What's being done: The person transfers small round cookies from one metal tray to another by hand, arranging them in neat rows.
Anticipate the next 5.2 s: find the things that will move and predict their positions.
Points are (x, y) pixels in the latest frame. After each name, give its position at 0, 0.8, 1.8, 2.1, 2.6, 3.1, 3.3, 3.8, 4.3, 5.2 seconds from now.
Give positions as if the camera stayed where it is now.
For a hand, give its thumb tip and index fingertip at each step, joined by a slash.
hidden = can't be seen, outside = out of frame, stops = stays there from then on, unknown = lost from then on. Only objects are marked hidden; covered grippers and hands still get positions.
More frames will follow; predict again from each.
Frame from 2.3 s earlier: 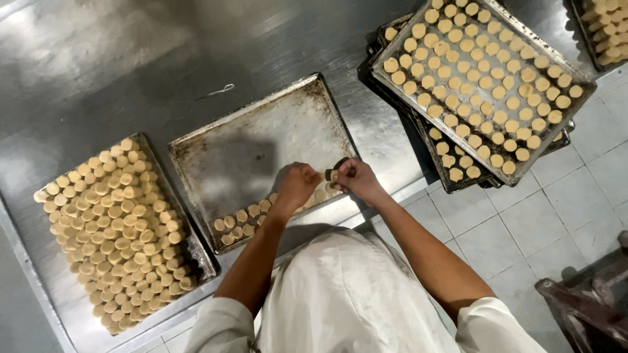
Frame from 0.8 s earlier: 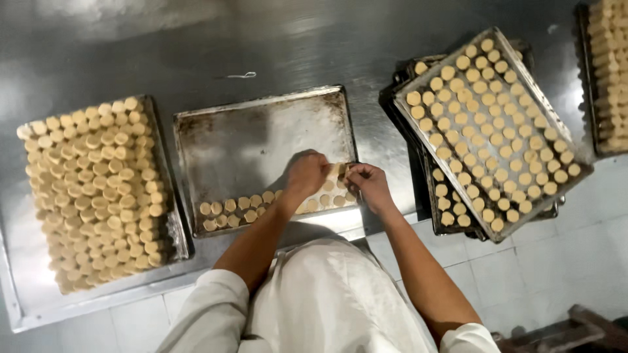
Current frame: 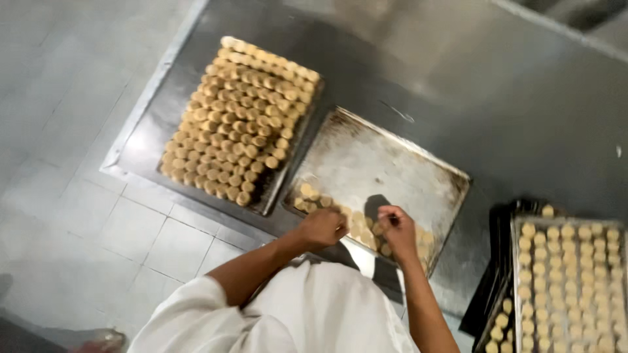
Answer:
small stack of round cookies: hidden hidden (330, 87) (332, 79) (340, 83) (294, 140) (304, 148) (330, 168) (356, 188) (345, 197)
left hand: (344, 229)/(341, 228) (293, 229)/(295, 231) (267, 209)/(265, 205) (266, 203)/(264, 201) (272, 193)/(269, 192) (317, 199)/(313, 196) (323, 201)/(320, 198) (315, 181)/(312, 178) (307, 163)/(303, 163) (331, 186)/(326, 183)
right hand: (380, 215)/(379, 211) (314, 187)/(316, 184) (342, 90)/(340, 71) (338, 88)/(332, 71) (340, 93)/(334, 81) (293, 142)/(293, 138) (300, 162)/(298, 160) (306, 181)/(305, 183) (358, 191)/(355, 190) (349, 198)/(350, 196)

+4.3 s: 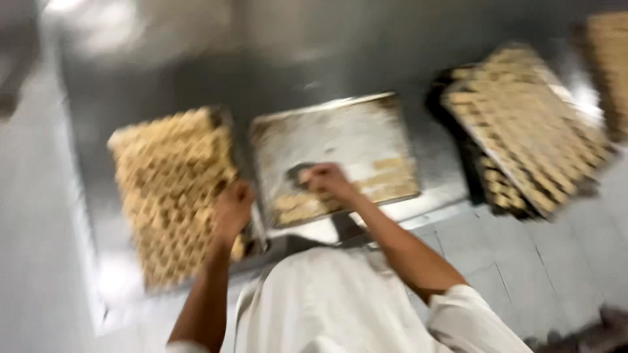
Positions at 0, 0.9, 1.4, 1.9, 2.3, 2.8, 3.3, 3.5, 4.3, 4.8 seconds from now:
small stack of round cookies: (306, 178) (303, 192) (316, 187) (341, 183) (335, 185) (348, 184) (365, 182) (365, 182) (368, 180) (305, 178)
left hand: (251, 189)/(248, 190) (284, 192)/(279, 193) (310, 186)/(308, 184) (316, 183)/(315, 183) (329, 184)/(328, 183) (340, 182)/(338, 181) (351, 180)/(347, 181) (362, 180)/(358, 180) (343, 172)/(342, 171) (262, 177)/(258, 179)
right hand: (309, 180)/(306, 180) (307, 189)/(307, 188) (319, 186)/(316, 179) (338, 184)/(337, 177) (338, 186)/(342, 180) (352, 184)/(355, 184) (365, 183)/(369, 183) (367, 183)/(371, 184) (363, 185)/(363, 178) (304, 180)/(301, 172)

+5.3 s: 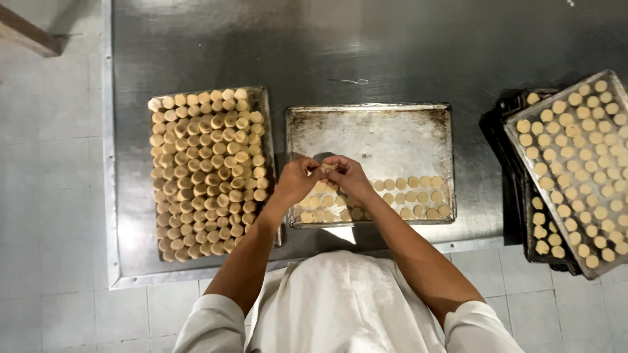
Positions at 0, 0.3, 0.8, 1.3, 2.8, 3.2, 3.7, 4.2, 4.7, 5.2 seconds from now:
small stack of round cookies: (327, 170) (337, 171) (350, 172) (362, 169) (407, 173) (417, 171) (426, 171) hidden hidden hidden
left hand: (319, 171)/(317, 167) (314, 170)/(309, 169) (333, 172)/(325, 172) (354, 169)/(349, 167) (397, 167)/(391, 166) (407, 166)/(403, 164) (424, 168)/(419, 166) (420, 163)/(412, 164) (337, 229)/(336, 227) (247, 268)/(246, 267)
right hand: (326, 171)/(324, 165) (332, 173)/(330, 166) (347, 176)/(346, 167) (362, 173)/(361, 166) (407, 175)/(411, 174) (419, 174)/(423, 175) (429, 174)/(431, 175) (452, 163)/(453, 159) (328, 169)/(324, 160) (267, 131)/(254, 107)

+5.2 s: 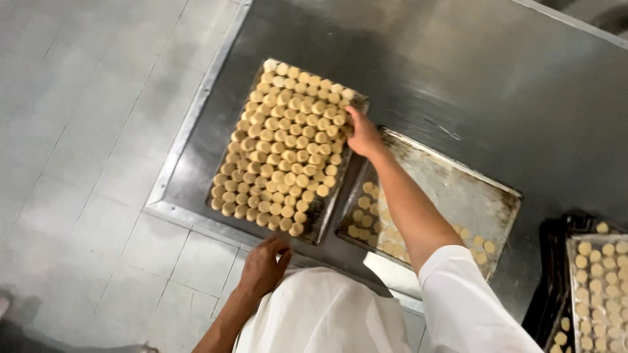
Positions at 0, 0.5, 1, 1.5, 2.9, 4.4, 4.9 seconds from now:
small stack of round cookies: (349, 118) (346, 135) (379, 161) (411, 179) (412, 179) (468, 197) (476, 201)
left hand: (290, 253)/(288, 251) (287, 242)/(286, 237) (351, 177)/(349, 171) (392, 178)/(390, 176) (389, 169)/(384, 169) (449, 190)/(446, 189) (454, 191)/(443, 189)
right hand: (349, 134)/(349, 107) (346, 146)/(348, 129) (373, 168)/(377, 152) (397, 181)/(398, 171) (403, 181)/(405, 180) (452, 197)/(456, 194) (462, 201)/(466, 201)

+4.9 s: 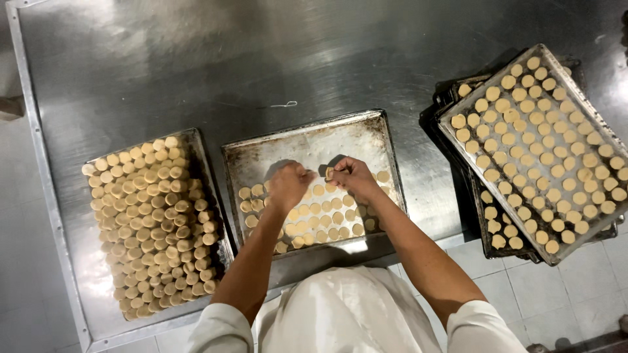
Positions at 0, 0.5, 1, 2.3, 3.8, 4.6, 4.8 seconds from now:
small stack of round cookies: (331, 175) (337, 172) (350, 169) (391, 158) (365, 154) (347, 157) (348, 155)
left hand: (312, 175)/(306, 178) (333, 171)/(333, 169) (343, 168)/(341, 168) (386, 157)/(384, 157) (352, 150)/(351, 148) (328, 157)/(325, 158) (331, 158)/(330, 155)
right hand: (331, 175)/(336, 172) (338, 174)/(343, 173) (353, 170)/(356, 171) (397, 161)/(398, 158) (369, 155)/(365, 146) (348, 158)/(352, 153) (349, 157)/(354, 152)

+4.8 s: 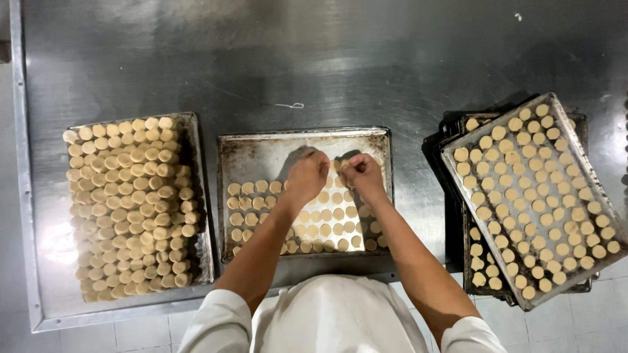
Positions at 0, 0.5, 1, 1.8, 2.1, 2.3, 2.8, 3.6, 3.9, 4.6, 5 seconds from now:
small stack of round cookies: (344, 165) (337, 170) (321, 170) (298, 169) hidden hidden hidden hidden hidden hidden hidden
small stack of round cookies: hidden hidden hidden hidden hidden hidden hidden (191, 188) (190, 190) (234, 178) (255, 188)
left hand: (327, 166)/(327, 162) (332, 171)/(332, 166) (312, 169)/(312, 166) (276, 169)/(276, 168) (269, 169)/(269, 167) (273, 172)/(275, 169) (254, 191)/(252, 191) (189, 295)/(190, 291) (184, 296)/(184, 294) (199, 219)/(197, 212) (240, 191)/(239, 187)
right hand: (345, 168)/(351, 164) (340, 174)/(343, 165) (322, 173)/(327, 172) (298, 172)/(300, 170) (287, 175)/(287, 172) (283, 172)/(287, 171) (275, 173)/(281, 164) (197, 182)/(193, 179) (199, 198)/(182, 192) (231, 184)/(230, 170) (259, 190)/(256, 177)

